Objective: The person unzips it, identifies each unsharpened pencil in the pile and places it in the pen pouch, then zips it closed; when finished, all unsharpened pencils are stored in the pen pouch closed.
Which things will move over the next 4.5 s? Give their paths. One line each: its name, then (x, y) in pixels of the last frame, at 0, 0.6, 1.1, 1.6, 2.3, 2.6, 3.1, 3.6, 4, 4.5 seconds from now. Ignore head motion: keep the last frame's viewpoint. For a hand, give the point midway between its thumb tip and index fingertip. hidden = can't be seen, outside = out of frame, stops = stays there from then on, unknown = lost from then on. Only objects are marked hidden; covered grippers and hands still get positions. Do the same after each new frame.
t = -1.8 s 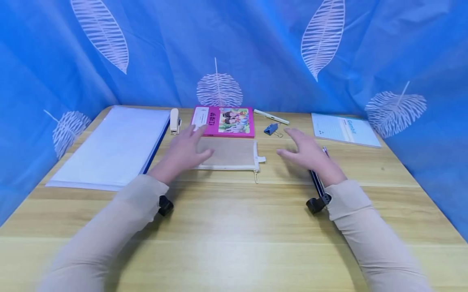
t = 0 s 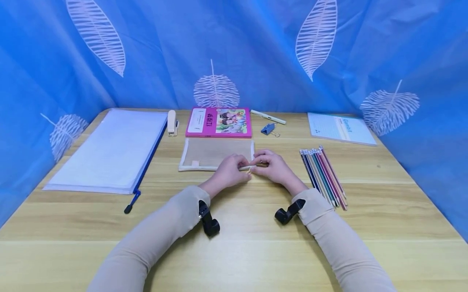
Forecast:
beige mesh zipper pen pouch: (217, 154) (217, 155) (218, 155) (219, 155) (220, 153) (218, 153) (219, 160) (217, 160) stops
left hand: (250, 173) (248, 165) (247, 163) (235, 161) (194, 164) (171, 164) (181, 165) (218, 174) (216, 168) (209, 168)
right hand: (251, 167) (251, 161) (251, 162) (253, 162) (253, 163) (253, 162) (254, 160) (252, 159) (253, 158) (315, 152)

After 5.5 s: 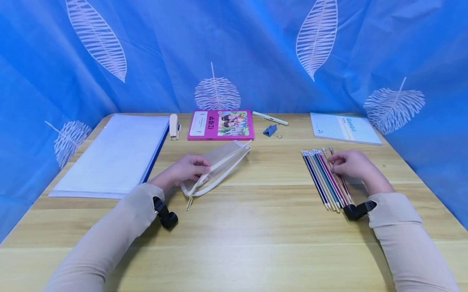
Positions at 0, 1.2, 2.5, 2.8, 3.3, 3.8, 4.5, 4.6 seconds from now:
beige mesh zipper pen pouch: (216, 167) (218, 168) (232, 169) (233, 168) (232, 170) (234, 170) (230, 168) (229, 168)
yellow unsharpened pencil: (339, 178) (310, 161) (247, 163) (242, 164) (241, 164) hidden hidden hidden
left hand: (209, 171) (212, 169) (230, 167) (233, 165) (233, 167) (230, 165) (223, 164) (222, 164)
right hand: (332, 165) (316, 152) (249, 160) (241, 163) (243, 162) (253, 160) (327, 161) (330, 164)

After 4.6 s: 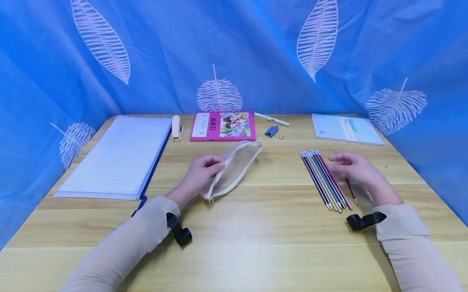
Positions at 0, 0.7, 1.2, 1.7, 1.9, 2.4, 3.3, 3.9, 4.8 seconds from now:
red unsharpened pencil: (333, 179) (334, 177) (335, 177) (327, 166) (315, 160) (276, 156) (245, 162) (237, 161) hidden
right hand: (332, 164) (331, 170) (329, 171) (327, 158) (318, 153) (282, 153) (241, 167) (247, 166) (319, 166)

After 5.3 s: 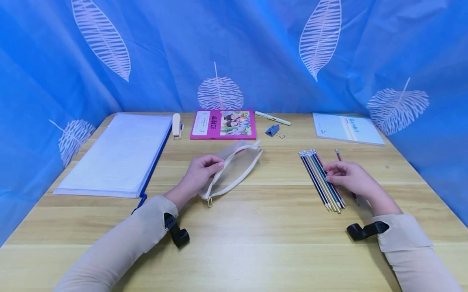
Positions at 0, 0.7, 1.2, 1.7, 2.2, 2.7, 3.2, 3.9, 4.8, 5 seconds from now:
beige mesh zipper pen pouch: (230, 168) (230, 168) (231, 168) (231, 169) (231, 169) (235, 169) (239, 169) (242, 171) (232, 169) (231, 168)
dark green unsharpened pencil: (327, 179) (327, 179) (330, 179) (330, 176) (311, 164) (273, 159) (250, 165) hidden hidden hidden
red sharpened pencil: (329, 178) (339, 178) (341, 182) stops
left hand: (223, 164) (223, 164) (223, 164) (224, 164) (225, 164) (230, 164) (236, 163) (238, 165) (225, 165) (223, 165)
right hand: (328, 175) (329, 176) (330, 176) (330, 173) (313, 166) (272, 159) (249, 168) (242, 169) (319, 166) (323, 171)

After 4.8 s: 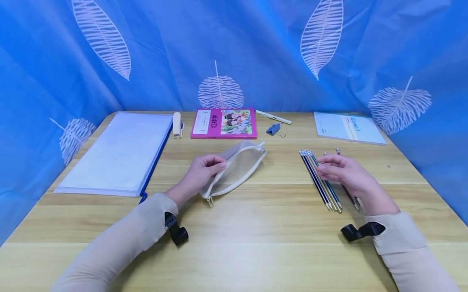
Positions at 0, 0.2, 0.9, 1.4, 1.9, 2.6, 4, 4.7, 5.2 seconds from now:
yellow unsharpened pencil: (322, 181) (322, 181) (322, 181) (325, 179) (327, 176) (308, 161) (239, 163) hidden hidden
teal sharpened pencil: (326, 180) (326, 180) (331, 181) (335, 181) (338, 183) stops
left hand: (225, 164) (223, 164) (223, 165) (222, 165) (222, 165) (224, 163) (235, 164) (231, 165) (229, 166)
right hand: (320, 166) (324, 171) (323, 175) (323, 175) (326, 173) (309, 160) (237, 169) (278, 168) (314, 161)

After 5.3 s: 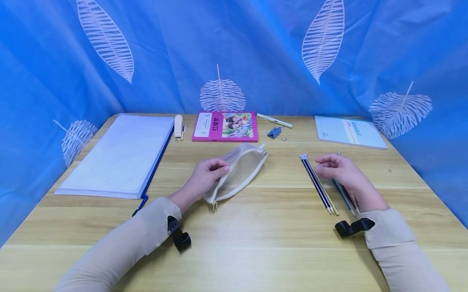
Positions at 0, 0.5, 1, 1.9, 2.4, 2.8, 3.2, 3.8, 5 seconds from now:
beige mesh zipper pen pouch: (235, 173) (234, 172) (233, 171) (233, 171) (235, 172) (240, 173) (244, 173) (243, 171) (247, 169)
yellow unsharpened pencil: (322, 184) (322, 184) (324, 185) (323, 158) (279, 161) (250, 170) (242, 167) hidden hidden
left hand: (229, 168) (227, 168) (226, 164) (226, 166) (228, 165) (233, 165) (238, 166) (235, 162) (237, 158)
right hand: (318, 166) (319, 173) (319, 177) (325, 150) (286, 160) (254, 167) (241, 169) (243, 180) (228, 196)

